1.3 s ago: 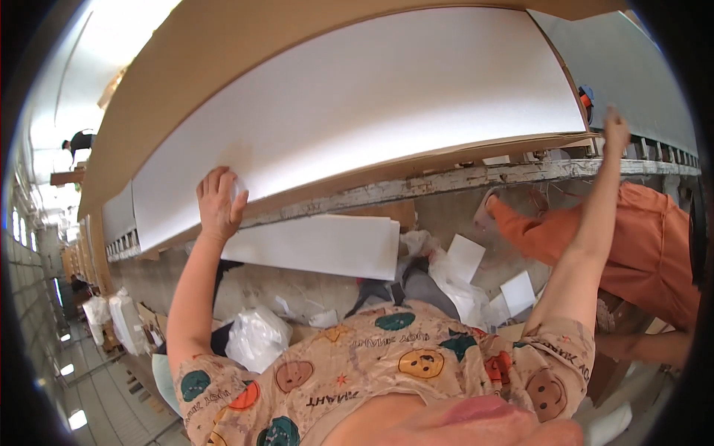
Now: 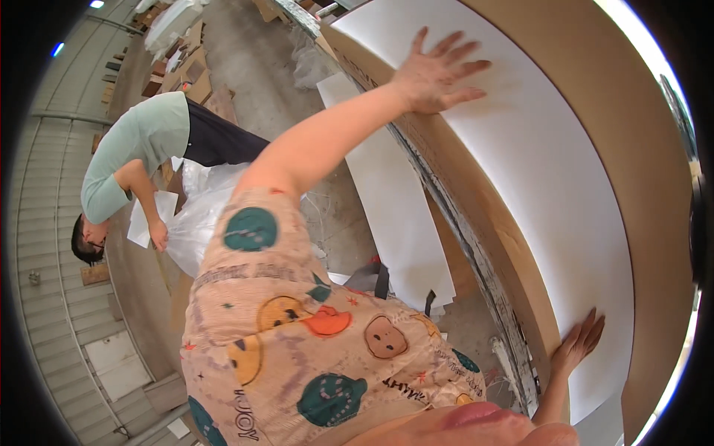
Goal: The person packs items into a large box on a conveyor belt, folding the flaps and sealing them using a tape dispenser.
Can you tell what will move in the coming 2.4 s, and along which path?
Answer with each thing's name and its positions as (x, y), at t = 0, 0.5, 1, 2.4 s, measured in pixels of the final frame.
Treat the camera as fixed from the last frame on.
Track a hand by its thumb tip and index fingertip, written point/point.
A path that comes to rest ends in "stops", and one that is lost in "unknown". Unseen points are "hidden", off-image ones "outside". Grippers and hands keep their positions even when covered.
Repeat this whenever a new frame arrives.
large cardboard box: (558, 184) (558, 184) (556, 226) (532, 212)
left hand: (471, 92)/(473, 55) (523, 253)/(543, 251) (536, 310)/(556, 296) (545, 353)/(565, 343)
right hand: (579, 326)/(595, 309) (576, 309)/(591, 293) unknown

